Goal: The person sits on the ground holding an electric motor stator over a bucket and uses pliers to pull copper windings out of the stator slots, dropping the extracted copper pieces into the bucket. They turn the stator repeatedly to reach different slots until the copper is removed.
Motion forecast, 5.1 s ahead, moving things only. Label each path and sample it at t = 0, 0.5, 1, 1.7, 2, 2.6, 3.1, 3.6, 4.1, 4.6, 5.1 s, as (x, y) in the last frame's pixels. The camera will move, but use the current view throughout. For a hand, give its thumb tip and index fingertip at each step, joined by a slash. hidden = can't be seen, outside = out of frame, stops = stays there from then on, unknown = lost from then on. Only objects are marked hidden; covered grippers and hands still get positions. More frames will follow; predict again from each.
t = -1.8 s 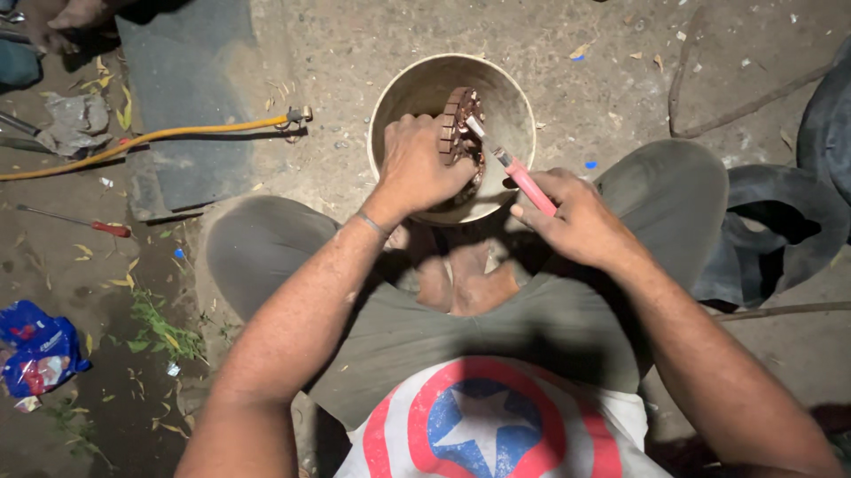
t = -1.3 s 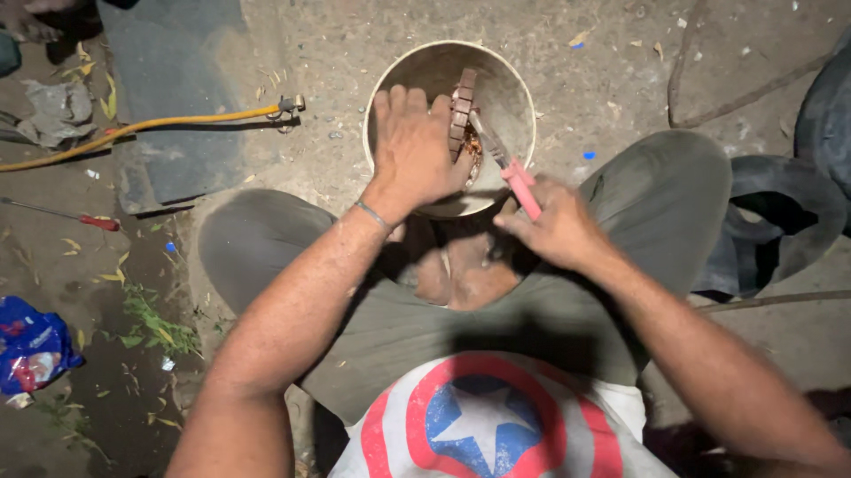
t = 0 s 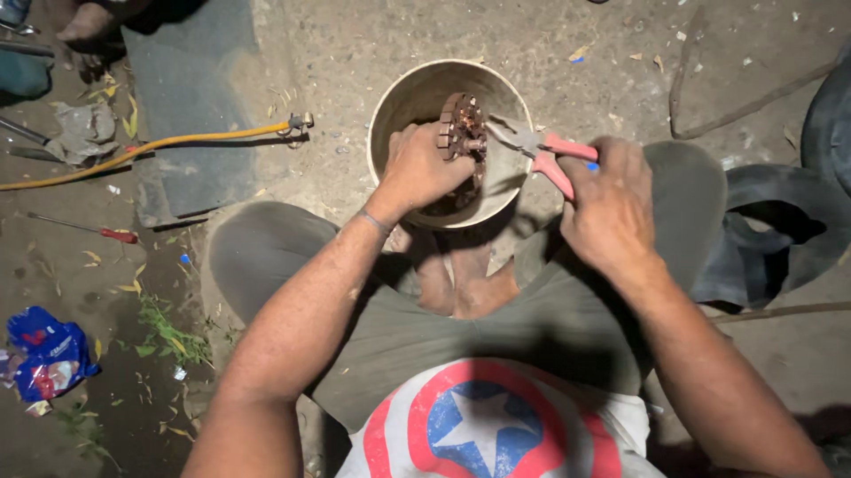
round slotted motor stator: (459, 142) (468, 134) (472, 140) (464, 139) (477, 145) (486, 152) (481, 145) (477, 150) (475, 141) (465, 188) (473, 181)
pink-handled pliers: (540, 150) (516, 199) (524, 192) (510, 181) (501, 201) (500, 209) (491, 204) (496, 218) (507, 201) (529, 186) (515, 223)
left hand: (469, 164)/(467, 143) (471, 167)/(459, 122) (473, 176)/(463, 120) (490, 174)/(467, 135) (491, 173)/(470, 141) (483, 175)/(489, 143) (487, 168)/(482, 144) (498, 204)/(463, 134) (472, 184)/(455, 126) (459, 191)/(485, 166) (475, 179)/(491, 176)
right hand: (570, 198)/(562, 159) (526, 253)/(508, 237) (521, 241)/(538, 228) (511, 215)/(531, 180) (479, 242)/(493, 235) (512, 274)/(491, 263) (482, 270)/(450, 242) (495, 260)/(486, 241) (495, 240)/(502, 206) (552, 215)/(550, 186) (509, 271)/(503, 261)

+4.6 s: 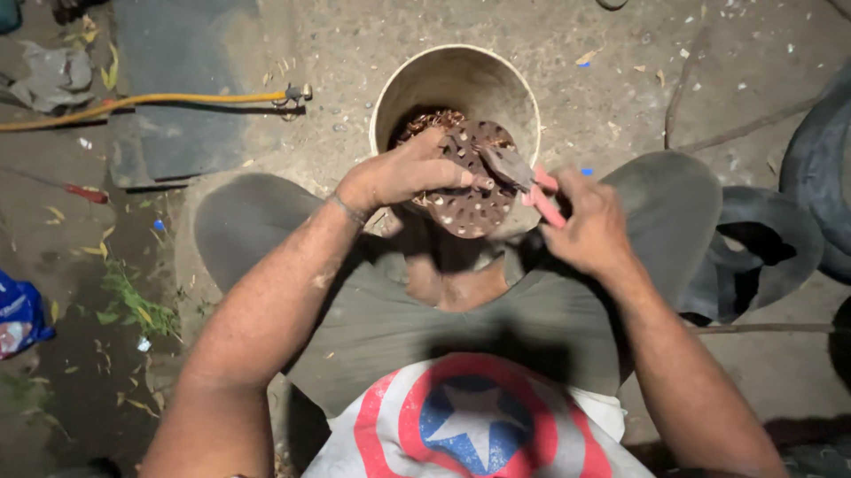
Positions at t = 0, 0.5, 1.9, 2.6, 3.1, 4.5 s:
round slotted motor stator: (471, 179) (479, 173) (470, 169) (465, 146) (466, 156) (467, 146)
pink-handled pliers: (532, 185) (517, 220) (549, 144) (527, 174) (571, 142) (527, 178)
left hand: (465, 181)/(493, 159) (481, 171)/(497, 170) (478, 131)/(480, 173) (462, 126)/(474, 148) (470, 130)/(475, 159) (460, 132)/(470, 142)
right hand: (551, 216)/(553, 186) (506, 268)/(500, 257) (603, 179)/(580, 144) (545, 210)/(528, 224) (597, 202)/(593, 153) (521, 221)/(515, 216)

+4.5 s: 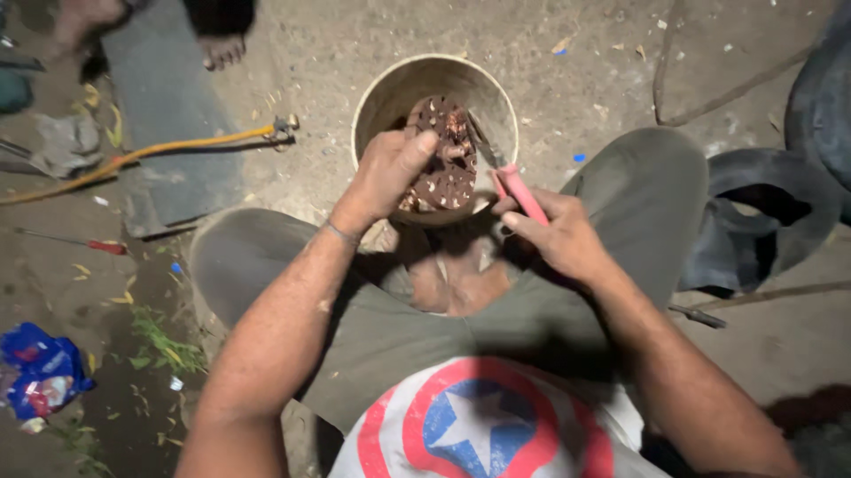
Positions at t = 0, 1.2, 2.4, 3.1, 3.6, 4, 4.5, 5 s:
round slotted motor stator: (441, 154) (440, 141) (449, 141) (443, 132) (447, 123) (450, 116) (442, 128) (435, 145)
pink-handled pliers: (508, 175) (484, 176) (487, 192) hidden hidden (496, 168) (432, 269) (551, 170)
left hand: (430, 141)/(445, 149) (468, 171)/(424, 131) (448, 160)/(443, 151) (464, 107)/(471, 141) (458, 98)/(457, 109) (455, 91)/(452, 117) (447, 96)/(445, 128) (432, 89)/(456, 86)
right hand: (508, 218)/(503, 214) (486, 208)/(506, 193) (511, 251)/(478, 254) (430, 168)/(405, 150) (424, 136)/(432, 112) (494, 209)/(489, 172) (475, 315)/(423, 275) (532, 197)/(542, 177)

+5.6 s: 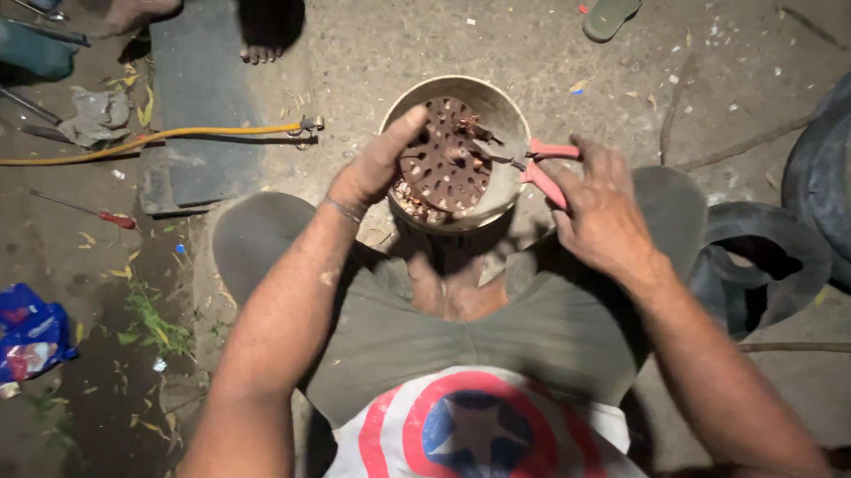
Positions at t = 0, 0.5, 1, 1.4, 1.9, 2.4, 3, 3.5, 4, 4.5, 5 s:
round slotted motor stator: (444, 155) (455, 164) (455, 156) (461, 213) (464, 186) (444, 197) (427, 159) (433, 160) (420, 147) (433, 171) (436, 173)
pink-handled pliers: (529, 161) (526, 162) (497, 194) (505, 254) (495, 227) (494, 239) (535, 190) (483, 205) (467, 227) (508, 173) (498, 184)
small clump of copper wire: hidden hidden hidden (488, 195) (487, 165) (479, 184) (530, 104) hidden hidden hidden hidden
left hand: (419, 110)/(459, 114) (440, 119)/(477, 144) (473, 173)/(465, 170) (465, 219)/(439, 211) (471, 218)/(476, 180) (449, 197)/(459, 196) (397, 144)/(421, 139) (414, 150)/(431, 151) (409, 134)/(424, 138) (423, 164)/(438, 161) (438, 172)/(445, 167)
right hand: (558, 208)/(544, 160) (546, 212)/(543, 163) (482, 233)/(492, 216) (518, 318)/(506, 293) (488, 280)/(491, 267) (507, 312)/(511, 311) (537, 263)/(531, 263) (473, 269)/(471, 269) (473, 278)/(455, 261) (511, 220)/(512, 178) (502, 214)/(516, 193)

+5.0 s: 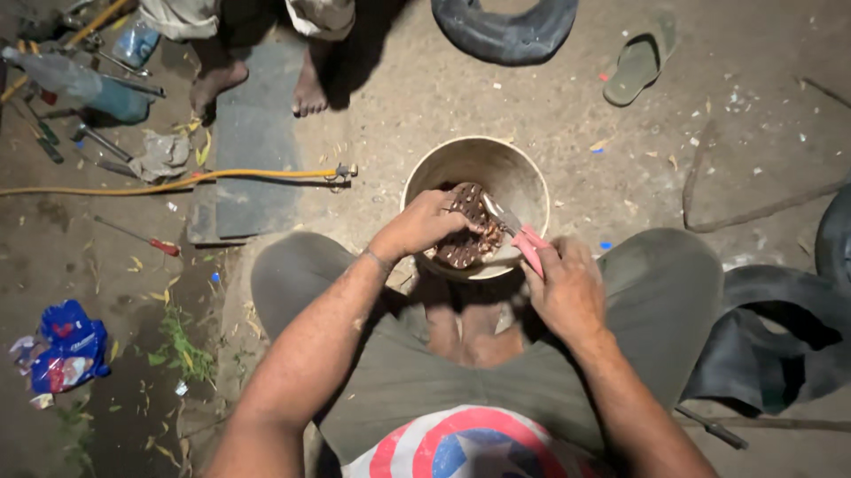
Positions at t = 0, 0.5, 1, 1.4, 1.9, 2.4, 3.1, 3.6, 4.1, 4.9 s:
round slotted motor stator: (461, 226) (456, 218) (456, 221) (460, 227) (451, 208) (462, 226) (467, 232) (464, 230) stops
pink-handled pliers: (521, 239) (538, 236) (527, 236) (523, 237) (539, 239) (527, 236) (530, 242) (526, 241) (520, 243) (586, 222)
left hand: (464, 225)/(471, 220) (451, 214)/(466, 217) (447, 215)/(463, 218) (451, 222)/(466, 229) (436, 202)/(451, 197) (451, 221)/(464, 224) (464, 232)/(475, 230) (461, 231)/(472, 232) (465, 234)/(469, 229) (453, 230)/(469, 232)
right hand: (524, 268)/(538, 248) (531, 268)/(542, 268) (527, 274)/(532, 244) (525, 277)/(532, 246) (529, 265)/(545, 260) (525, 272)/(533, 241) (524, 270)/(535, 248) (523, 278)/(531, 248) (519, 281)/(527, 251) (558, 243)/(563, 255)

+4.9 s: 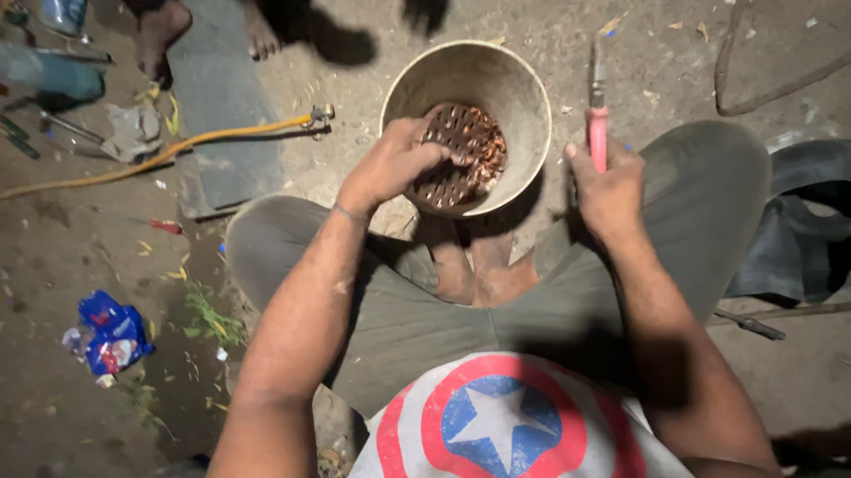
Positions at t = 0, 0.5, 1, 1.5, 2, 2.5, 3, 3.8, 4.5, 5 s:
round slotted motor stator: (448, 157) (436, 143) (441, 146) (439, 150) (440, 155) (434, 153) (420, 157) (429, 157) (435, 150) (442, 160)
pink-handled pliers: (597, 117) (517, 164) (511, 153) (506, 156) (502, 158) (505, 167) (499, 181) (496, 163) (503, 156) (509, 159)
left hand: (439, 155)/(459, 153) (429, 133)/(441, 132) (437, 138)/(449, 138) (440, 146)/(443, 142) (447, 147)/(448, 139) (418, 147)/(437, 134) (401, 148)/(425, 144) (438, 158)/(436, 133) (424, 131)/(446, 136) (435, 162)/(454, 156)
right hand: (565, 148)/(573, 161) (522, 205)/(520, 168) (518, 201)/(519, 158) (516, 200)/(523, 163) (539, 190)/(550, 161) (516, 208)/(529, 185) (506, 235)/(512, 232) (507, 210)/(508, 169) (536, 181)/(554, 163) (535, 189)/(557, 156)

